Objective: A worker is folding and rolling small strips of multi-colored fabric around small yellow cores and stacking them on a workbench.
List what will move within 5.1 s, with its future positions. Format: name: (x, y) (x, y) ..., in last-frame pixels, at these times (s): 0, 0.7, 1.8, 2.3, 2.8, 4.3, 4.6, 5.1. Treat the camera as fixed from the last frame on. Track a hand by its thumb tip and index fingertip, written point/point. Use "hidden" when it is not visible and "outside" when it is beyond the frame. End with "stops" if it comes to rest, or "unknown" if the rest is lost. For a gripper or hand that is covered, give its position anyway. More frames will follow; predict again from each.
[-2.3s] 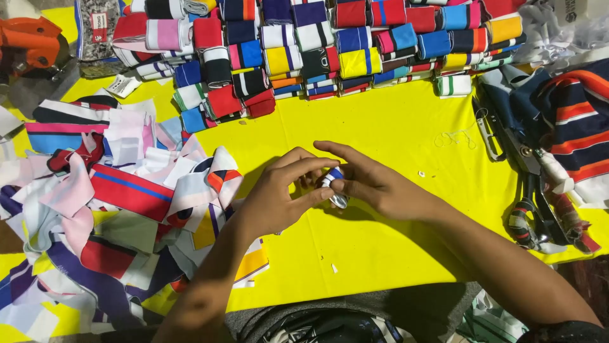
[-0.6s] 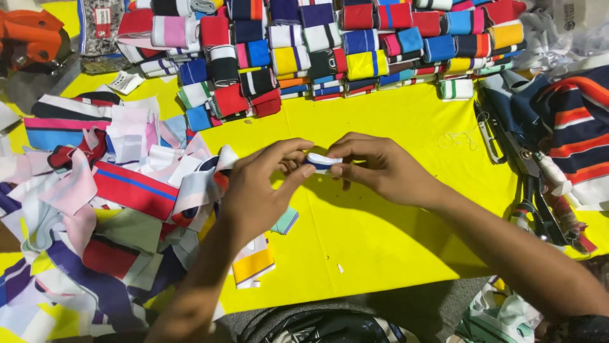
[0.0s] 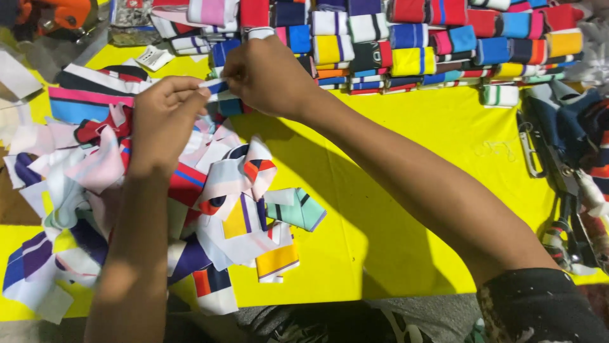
white and blue striped fabric roll: (215, 89) (218, 92) (251, 97) stops
mint green fabric strip with black stripe: (295, 209) (295, 209) (315, 202) (367, 174) (364, 185) (362, 176) stops
left hand: (206, 93)/(206, 86) (222, 96)/(216, 92) (323, 174)/(333, 169) (389, 157)/(380, 161) (390, 198)/(366, 183) (374, 166)/(377, 144) (381, 164)/(377, 136) (378, 162)/(379, 150)
right hand: (230, 79)/(229, 82) (236, 91)/(243, 85) (333, 202)/(336, 196) (407, 140)/(402, 160) (419, 131)/(410, 133) (393, 162)/(392, 139) stops

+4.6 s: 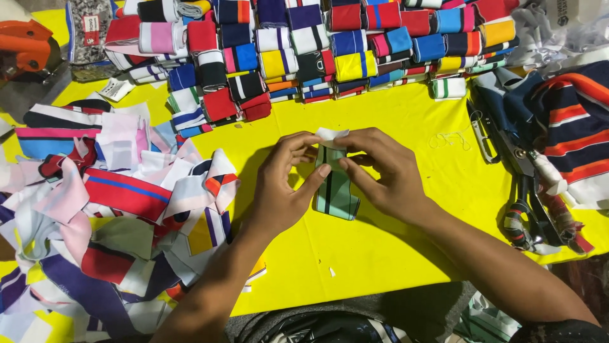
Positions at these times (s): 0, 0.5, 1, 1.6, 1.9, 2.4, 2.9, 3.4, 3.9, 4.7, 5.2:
left hand: (326, 169)/(320, 142) (325, 167)/(323, 155) (330, 169)/(325, 167) (326, 170)/(323, 160) (334, 178)/(335, 158) (324, 168)/(327, 152) (321, 163)/(331, 160) (322, 167)/(320, 158) (326, 171)/(324, 158) (325, 175)/(326, 165) (323, 170)/(318, 149)
right hand: (343, 165)/(335, 140) (340, 167)/(332, 144) (342, 163)/(334, 157) (354, 151)/(351, 141) (345, 167)/(343, 156) (342, 174)/(326, 163) (339, 171)/(329, 152) (336, 172)/(329, 151) (344, 169)/(336, 157) (355, 165)/(336, 160) (339, 174)/(330, 162)

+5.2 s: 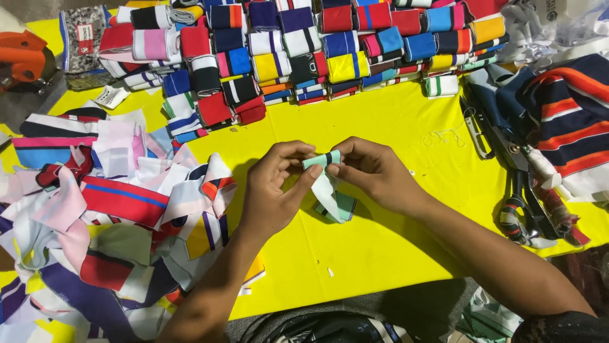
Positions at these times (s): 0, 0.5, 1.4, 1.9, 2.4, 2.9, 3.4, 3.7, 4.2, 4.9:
mint green fabric strip with black stripe: (325, 177) (326, 177) (325, 180) (327, 175) (329, 176) (326, 175) (326, 168) (334, 163) (351, 156) (332, 177)
left hand: (317, 170)/(312, 150) (311, 166)/(315, 157) (323, 175)/(323, 165) (317, 168)/(319, 164) (311, 173)/(315, 163) (316, 169)/(316, 161) (315, 167)/(315, 160) (344, 198)/(333, 183) (340, 196)/(337, 196) (317, 176)/(316, 162)
right hand: (334, 174)/(325, 163) (341, 169)/(331, 155) (337, 173)/(327, 156) (337, 170)/(326, 157) (344, 166)/(331, 154) (340, 167)/(324, 156) (336, 176)/(327, 158) (345, 162)/(339, 149) (375, 132)/(376, 119) (346, 167)/(337, 156)

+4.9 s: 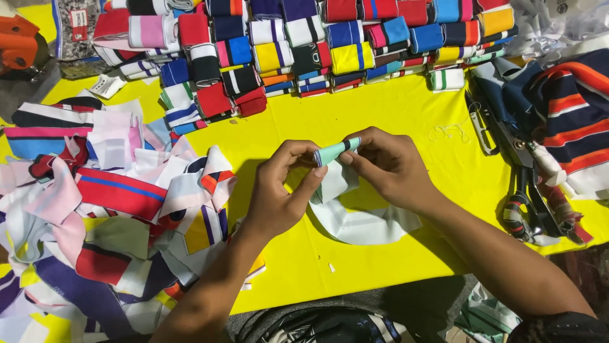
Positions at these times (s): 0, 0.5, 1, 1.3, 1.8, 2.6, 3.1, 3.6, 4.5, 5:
mint green fabric strip with black stripe: (335, 171) (334, 170) (324, 171) (325, 170) (327, 166) (325, 169) (320, 163) (325, 161) (327, 165) (328, 168)
left hand: (321, 170)/(320, 155) (297, 154)/(327, 144) (329, 172)/(319, 156) (329, 173)/(322, 159) (325, 168)/(321, 155) (325, 169)/(323, 150) (314, 160)/(317, 152) (321, 160)/(318, 153) (324, 160)/(321, 152) (315, 164)/(317, 153)
right hand: (349, 160)/(340, 149) (356, 155)/(341, 147) (335, 172)/(321, 160) (338, 170)/(323, 157) (341, 162)/(330, 151) (340, 165)/(328, 152) (328, 166)/(314, 143) (340, 155)/(330, 141) (338, 157)/(327, 147) (341, 160)/(328, 146)

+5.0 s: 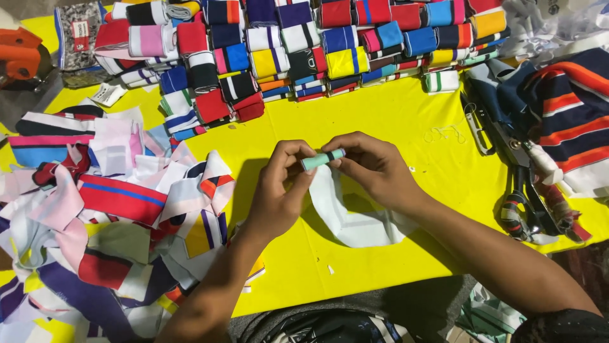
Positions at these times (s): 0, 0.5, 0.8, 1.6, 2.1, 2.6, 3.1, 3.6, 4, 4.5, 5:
right hand: (336, 162)/(323, 148) (333, 167)/(320, 144) (331, 167)/(318, 159) (338, 162)/(327, 148) (328, 165)/(315, 149) (334, 162)/(320, 149) (335, 167)/(319, 155) (331, 167)/(318, 158) (336, 165)/(323, 151) (336, 167)/(322, 139) (332, 167)/(320, 163)

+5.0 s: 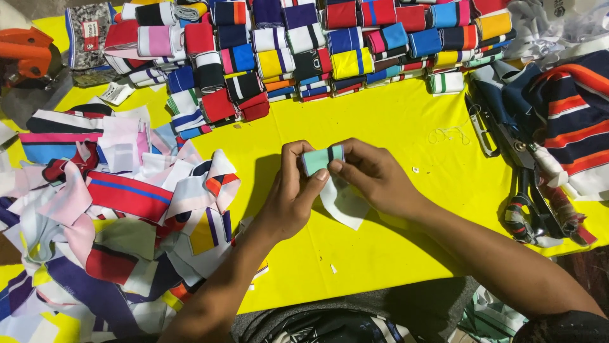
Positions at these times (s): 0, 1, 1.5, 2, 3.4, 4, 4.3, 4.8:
left hand: (322, 175)/(315, 161) (321, 168)/(319, 160) (318, 172)/(315, 165) (317, 170)/(312, 157) (317, 166)/(319, 151) (318, 162)/(319, 158) stops
right hand: (336, 167)/(325, 163) (338, 166)/(326, 158) (336, 168)/(321, 162) (339, 163)/(322, 151) (351, 161)/(331, 145) (338, 157)/(330, 144) (334, 164)/(327, 146) (337, 163)/(328, 148)

